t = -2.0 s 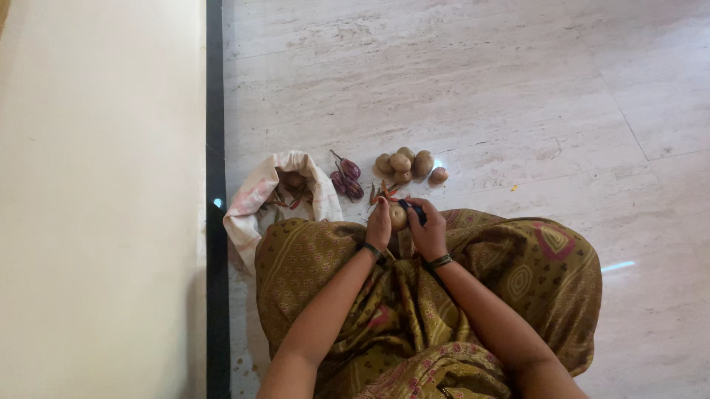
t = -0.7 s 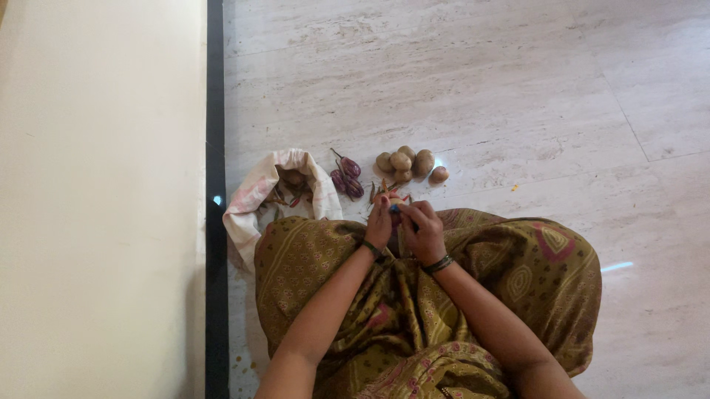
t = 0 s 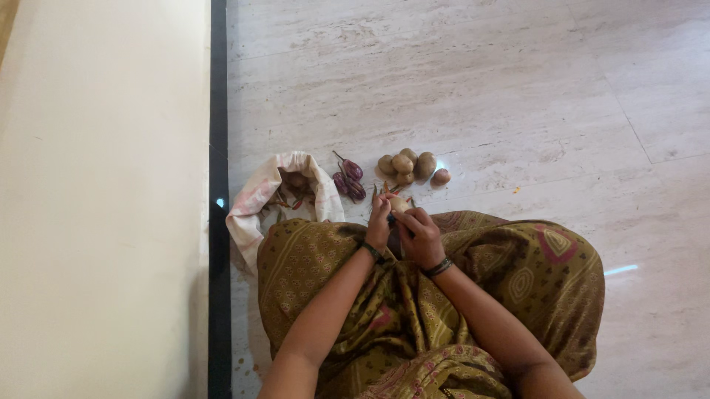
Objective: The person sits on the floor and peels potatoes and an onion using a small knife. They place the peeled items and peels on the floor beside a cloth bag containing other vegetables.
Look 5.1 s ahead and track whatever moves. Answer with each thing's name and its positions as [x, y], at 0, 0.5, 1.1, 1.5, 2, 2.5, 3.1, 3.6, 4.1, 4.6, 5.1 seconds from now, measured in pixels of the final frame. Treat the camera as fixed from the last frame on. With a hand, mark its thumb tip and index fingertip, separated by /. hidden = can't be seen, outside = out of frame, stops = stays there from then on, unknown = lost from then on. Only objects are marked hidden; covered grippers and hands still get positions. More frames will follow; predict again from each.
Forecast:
small knife with dark blue handle: [399, 223] [397, 220] [395, 221] [412, 211] [419, 210] [414, 211] [413, 211] [409, 210] stops
left hand: [386, 198]/[395, 195] [388, 200]/[395, 193] [384, 199]/[391, 194] [390, 202]/[399, 198] [396, 205]/[404, 199] [392, 201]/[401, 200] [376, 197]/[404, 203] [389, 196]/[407, 207] [391, 200]/[402, 200] [390, 202]/[390, 199] [390, 205]/[386, 199]
right hand: [399, 221]/[395, 211] [400, 218]/[398, 209] [401, 222]/[396, 212] [412, 211]/[410, 202] [416, 208]/[414, 198] [413, 208]/[409, 199] [412, 209]/[408, 200] [412, 211]/[408, 201] [409, 209]/[406, 198] stops

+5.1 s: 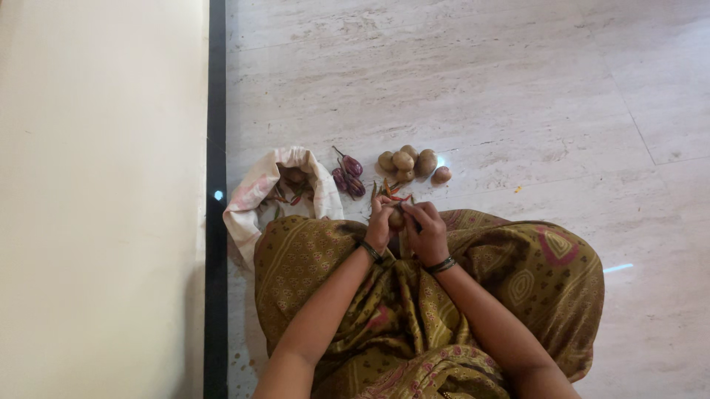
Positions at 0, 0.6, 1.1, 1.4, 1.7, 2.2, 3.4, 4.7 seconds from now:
small knife with dark blue handle: [407, 214] [396, 225] [415, 211] [417, 210] [420, 209] [421, 209] [409, 217] [399, 226]
left hand: [391, 206]/[388, 200] [389, 201]/[390, 199] [391, 202]/[395, 202] [392, 200]/[402, 201] [397, 199]/[403, 200] [392, 199]/[402, 199] [381, 199]/[397, 205] [381, 205]/[390, 194]
right hand: [408, 215]/[406, 204] [397, 225]/[395, 217] [413, 210]/[414, 204] [415, 209]/[416, 202] [418, 207]/[419, 201] [416, 206]/[417, 200] [406, 216]/[406, 209] [395, 226]/[394, 218]

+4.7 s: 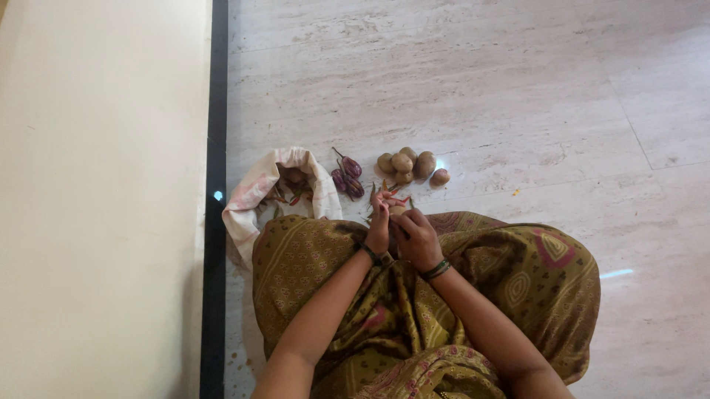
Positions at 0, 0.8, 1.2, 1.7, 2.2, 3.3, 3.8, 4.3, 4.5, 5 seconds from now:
brown potato: [397, 213] [397, 221] [388, 221] [386, 217] [383, 215] [384, 211] [381, 212] [385, 213] [384, 208] [392, 209]
small knife with dark blue handle: [398, 225] [413, 213] [403, 219] [397, 222] [391, 224] [388, 227] [388, 223] [401, 215] [386, 224] [396, 220]
left hand: [380, 204]/[389, 192] [382, 208]/[388, 190] [362, 197]/[384, 196] [359, 194]/[384, 202] [356, 194]/[384, 206] [368, 189]/[382, 204] [355, 193]/[382, 206] [364, 194]/[387, 207] [360, 192]/[383, 201] [376, 195]/[390, 201]
right hand: [394, 225]/[393, 217] [409, 211]/[409, 203] [400, 216]/[399, 209] [397, 219]/[398, 212] [391, 223]/[390, 216] [388, 226]/[385, 217] [389, 225]/[388, 216] [399, 215]/[398, 208] [387, 223]/[385, 216] [394, 219]/[394, 211]

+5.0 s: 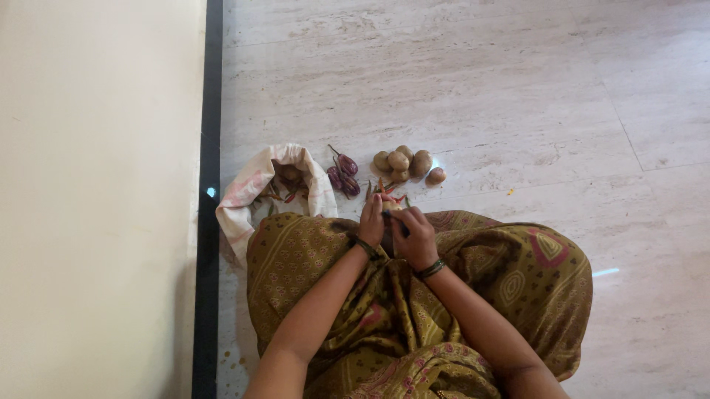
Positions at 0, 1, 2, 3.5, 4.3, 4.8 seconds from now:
small knife with dark blue handle: [396, 221] [405, 213] [411, 210] [397, 217] [417, 208] [403, 216]
left hand: [375, 195]/[389, 201] [382, 197]/[393, 200] [381, 196]/[400, 201] [375, 197]/[391, 200] [394, 202]/[400, 200] [385, 196]/[395, 204]
right hand: [394, 219]/[394, 212] [401, 212]/[404, 205] [408, 207]/[410, 202] [396, 217]/[397, 211] [413, 206]/[415, 201] [402, 213]/[401, 206]

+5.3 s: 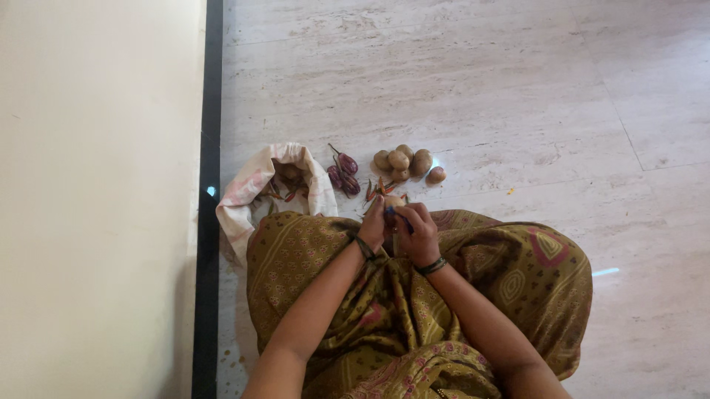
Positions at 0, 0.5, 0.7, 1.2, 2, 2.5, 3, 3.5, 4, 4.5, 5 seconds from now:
small knife with dark blue handle: [398, 216] [416, 206] [396, 219] [413, 207] [401, 217] [417, 207] [416, 208] [403, 213] [396, 222] [419, 207] [422, 205]
left hand: [379, 196]/[396, 200] [393, 197]/[406, 201] [384, 195]/[396, 199] [393, 201]/[402, 202] [388, 199]/[396, 197] [393, 203]/[403, 199] [392, 201]/[401, 198] [387, 201]/[393, 197] [387, 201]/[392, 195] [397, 203]/[399, 197] [395, 202]/[399, 198]
right hand: [398, 216]/[398, 208] [413, 205]/[414, 199] [394, 219]/[394, 212] [411, 207]/[413, 201] [399, 217]/[400, 208] [414, 207]/[415, 201] [413, 206]/[414, 200] [401, 213]/[401, 206] [396, 220]/[393, 212] [416, 207]/[415, 199] [417, 202]/[417, 197]

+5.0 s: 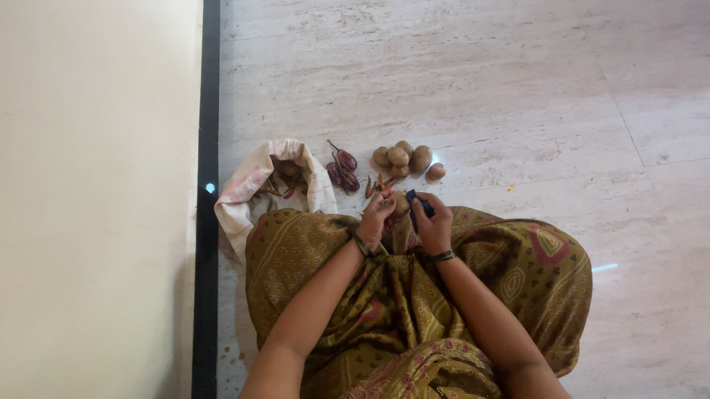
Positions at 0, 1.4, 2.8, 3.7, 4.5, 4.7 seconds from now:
small knife with dark blue handle: [419, 202] [417, 203] [421, 201] [407, 212] [419, 202] [423, 202]
left hand: [392, 199]/[396, 195] [395, 200]/[396, 190] [399, 212]/[401, 195] [396, 206]/[397, 193] [394, 216]/[402, 197] [394, 213]/[399, 197]
right hand: [414, 199]/[414, 194] [415, 202]/[415, 197] [418, 198]/[420, 193] [404, 212]/[404, 205] [416, 200]/[417, 197] [418, 199]/[420, 197]

